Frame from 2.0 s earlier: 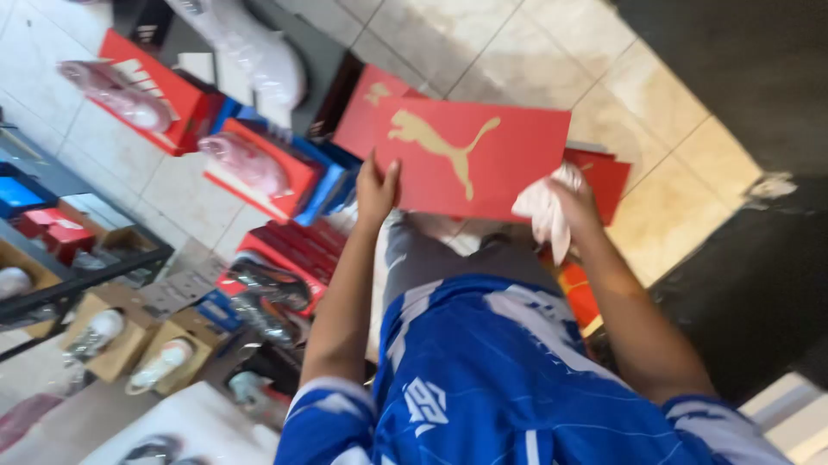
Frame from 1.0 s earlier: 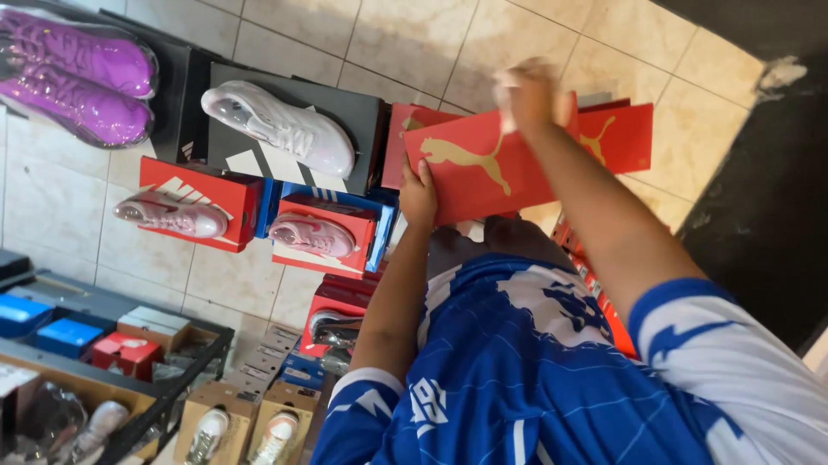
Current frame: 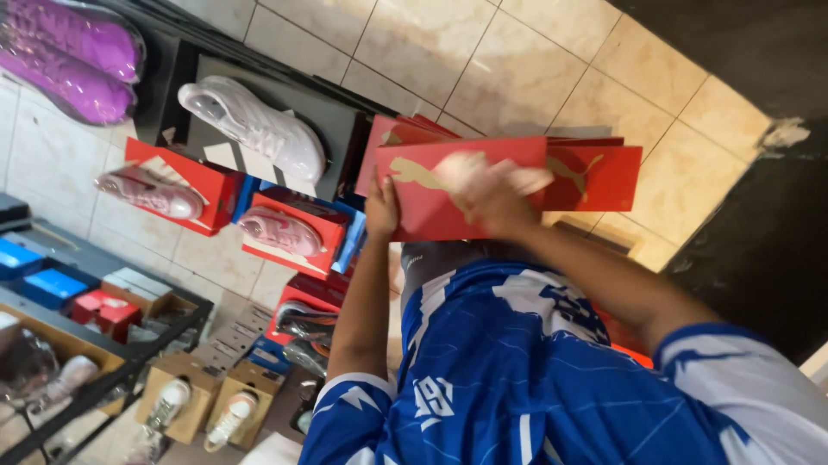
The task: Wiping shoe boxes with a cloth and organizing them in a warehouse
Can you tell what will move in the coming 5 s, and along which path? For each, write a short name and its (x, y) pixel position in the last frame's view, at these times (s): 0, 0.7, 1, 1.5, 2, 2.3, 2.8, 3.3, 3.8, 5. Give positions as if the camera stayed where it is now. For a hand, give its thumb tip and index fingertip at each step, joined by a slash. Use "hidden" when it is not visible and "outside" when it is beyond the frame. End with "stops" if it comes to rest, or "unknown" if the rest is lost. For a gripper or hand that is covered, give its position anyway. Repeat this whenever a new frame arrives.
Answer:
pale pink cloth: (485, 174) (540, 178) (522, 251) (400, 260) (366, 182) (392, 144) (372, 244) (437, 74) (423, 47) (329, 256)
red Puma shoe box: (461, 189) (459, 185) (463, 180) (463, 185) (454, 189) (473, 185) (474, 187) (469, 161) (461, 142) (453, 181)
left hand: (386, 176)/(377, 168) (387, 172)/(375, 161) (390, 172)/(379, 161) (395, 170)/(381, 155) (364, 185)/(367, 184) (390, 145)/(386, 139) (365, 227)/(375, 220) (438, 91)/(420, 71) (430, 44)/(427, 36) (340, 208)/(346, 217)
right hand: (470, 214)/(458, 196) (543, 148)/(546, 131) (548, 213)/(544, 209) (395, 260)/(398, 248) (479, 216)/(487, 193) (517, 213)/(546, 180) (589, 182)/(589, 188) (545, 137)/(549, 116) (532, 142)/(539, 127) (528, 202)/(534, 168)

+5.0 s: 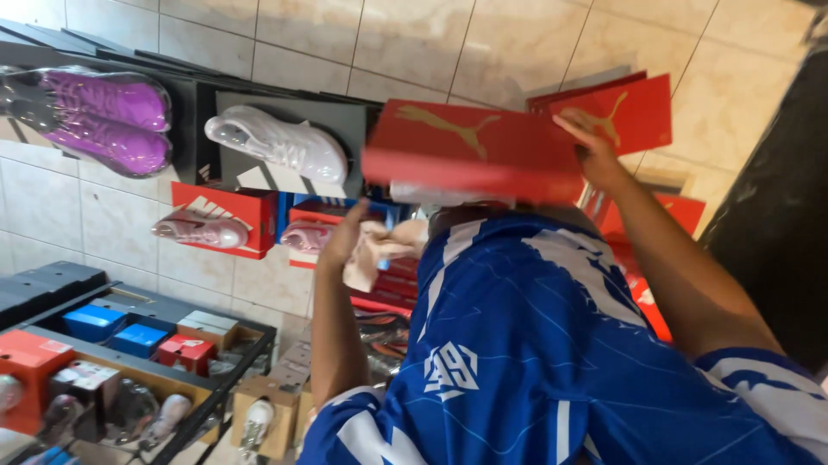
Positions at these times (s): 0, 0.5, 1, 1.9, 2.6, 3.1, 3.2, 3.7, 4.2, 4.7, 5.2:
pale pink cloth: (367, 252) (403, 199) (526, 234) (604, 257) (590, 256) (561, 182) (555, 184) (601, 241) (423, 222) (481, 164) (447, 135)
red Puma shoe box: (472, 152) (468, 153) (645, 189) (658, 231) (664, 229) (673, 228) stops
red Puma shoe box: (611, 119) (611, 119) (611, 119) (611, 119) (611, 119) (599, 127) (599, 130) (716, 155) (495, 167) (473, 167) (479, 164)
left hand: (368, 203)/(376, 212) (414, 170)/(403, 154) (538, 189)/(530, 195) (613, 233)/(599, 231) (601, 236)/(587, 223) (560, 151)/(540, 148) (562, 152)/(547, 147) (615, 193)/(589, 184) (437, 183)/(415, 168) (435, 170)/(456, 155) (402, 152)/(401, 144)
right hand: (554, 155)/(553, 119) (519, 169)/(541, 147) (696, 221)/(706, 199) (694, 247)/(702, 245) (711, 237)/(736, 223) (636, 141)/(650, 147) (640, 141)/(649, 143) (754, 201)/(762, 186) (550, 192)/(571, 189) (469, 200)/(491, 163) (437, 183)/(429, 146)

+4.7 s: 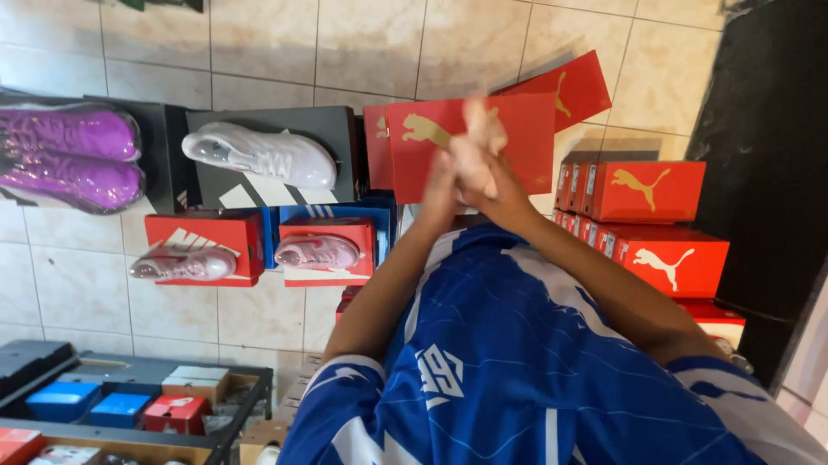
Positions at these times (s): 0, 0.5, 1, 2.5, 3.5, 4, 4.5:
pale pink cloth: (477, 145) (435, 127) (451, 106) (525, 128) (552, 188) (412, 228) (458, 208)
left hand: (435, 156)/(450, 141) (391, 153)/(388, 146) (407, 149)/(385, 143) (404, 147)/(387, 143) (403, 146)/(386, 141) (396, 149)/(379, 144) (456, 225)/(452, 195)
right hand: (471, 181)/(486, 142) (431, 176)/(420, 140) (446, 118)/(455, 108) (500, 166)/(503, 133) (535, 187)/(552, 183) (405, 212)/(401, 219) (446, 229)/(447, 214)

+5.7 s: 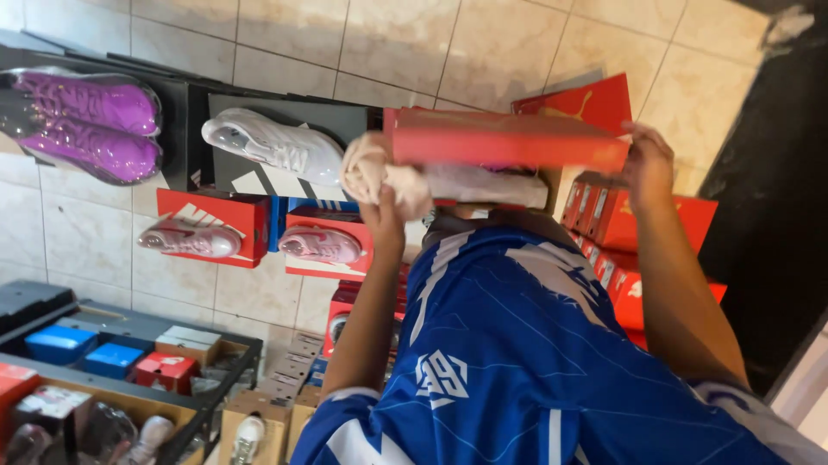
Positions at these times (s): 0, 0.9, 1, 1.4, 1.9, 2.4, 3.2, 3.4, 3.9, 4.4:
pale pink cloth: (382, 178) (404, 64) (434, 54) (399, 60) (498, 77) (523, 140) (368, 249) (387, 222) (393, 214) (583, 253)
red Puma shoe box: (498, 155) (472, 133) (470, 130) (476, 132) (468, 134) (471, 137) (466, 180) (465, 176) (472, 170) (651, 219)
left hand: (388, 187)/(371, 174) (438, 67)/(419, 41) (461, 73)/(451, 50) (427, 79)/(419, 61) (499, 93)/(503, 68) (522, 168)/(536, 149) (377, 233)/(369, 211) (388, 196)/(369, 171) (384, 163)/(397, 179) (589, 223)/(582, 217)
right hand: (630, 138)/(623, 119) (548, 112)/(567, 73) (549, 109)/(567, 70) (551, 112)/(569, 74) (546, 116)/(565, 80) (553, 134)/(577, 93) (514, 192)/(554, 151) (509, 190)/(546, 163) (537, 164)/(559, 155) (709, 214)/(706, 223)

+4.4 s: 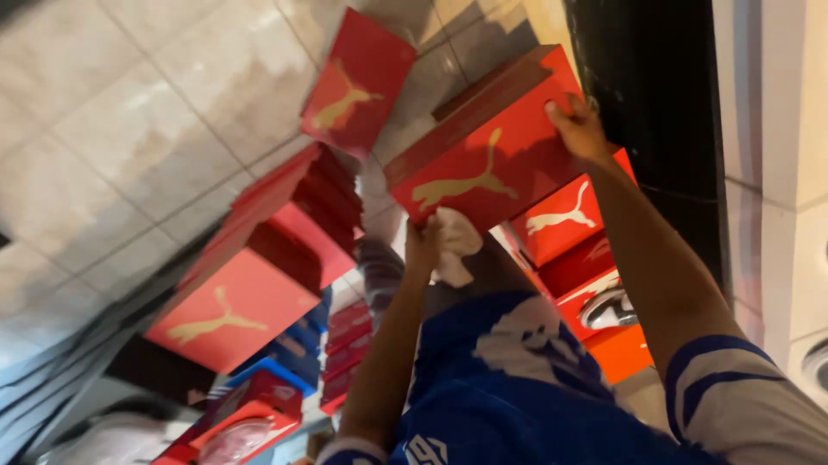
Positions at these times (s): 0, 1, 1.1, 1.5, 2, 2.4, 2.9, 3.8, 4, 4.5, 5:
pale pink cloth: (453, 245) (491, 190) (490, 194) (488, 192) (490, 190) (491, 192) (380, 179) (369, 186) (350, 327) (268, 369) (218, 360)
red Puma shoe box: (492, 155) (540, 121) stops
red Puma shoe box: (358, 85) (358, 85) (358, 85) (358, 85) (358, 85) (358, 85) (358, 85) (379, 90) (392, 210) (276, 291) (227, 357)
left hand: (435, 214)/(428, 206) (492, 165)/(479, 149) (492, 167)/(478, 151) (499, 160)/(472, 147) (493, 160)/(478, 153) (492, 163)/(479, 155) (373, 169)/(364, 171) (342, 175)/(321, 163) (324, 305)/(284, 284) (239, 359)/(216, 342) (203, 384)/(213, 348)
right hand: (545, 101)/(560, 97) (628, 58)/(606, 68) (625, 42)/(598, 54) (611, 33)/(590, 45) (614, 34)/(602, 36) (601, 37)/(590, 45) (453, 60)/(450, 53) (448, 70)/(446, 52) (485, 182)/(489, 173) (324, 280)/(350, 247) (250, 388)/(223, 359)

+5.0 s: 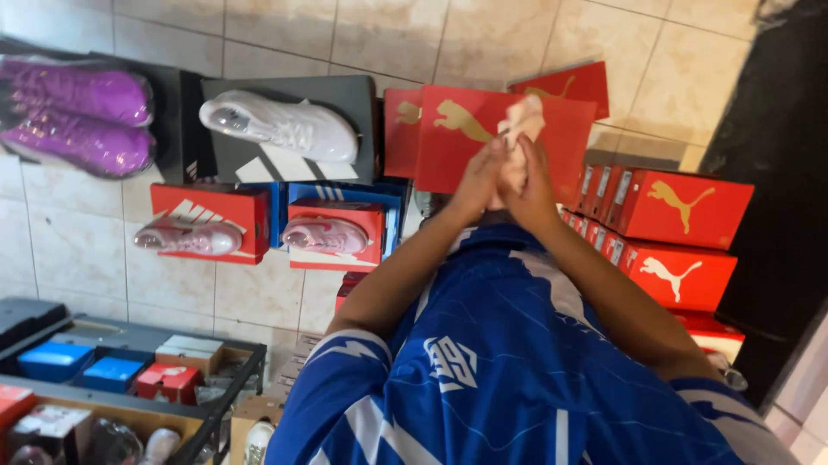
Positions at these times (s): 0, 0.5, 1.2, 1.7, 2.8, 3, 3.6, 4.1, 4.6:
pale pink cloth: (520, 136) (458, 129) (477, 117) (436, 124) (512, 128) (446, 141) (547, 193) (517, 192) (417, 226)
red Puma shoe box: (505, 145) (500, 151) (497, 144) (496, 152) (494, 149) (486, 152) (489, 142) (491, 144) (502, 142)
left hand: (494, 141)/(505, 130) (429, 139)/(416, 115) (429, 138)/(411, 112) (422, 143)/(412, 115) (425, 132)/(413, 111) (418, 135)/(405, 113) (424, 130)/(410, 105) (424, 133)/(410, 109) (423, 147)/(417, 116)
right hand: (498, 179)/(521, 138) (443, 179)/(438, 147) (460, 87)/(468, 94) (427, 96)/(423, 97) (480, 153)/(482, 122) (437, 183)/(428, 161) (554, 168)/(570, 155) (529, 175)/(524, 176) (422, 214)/(417, 204)

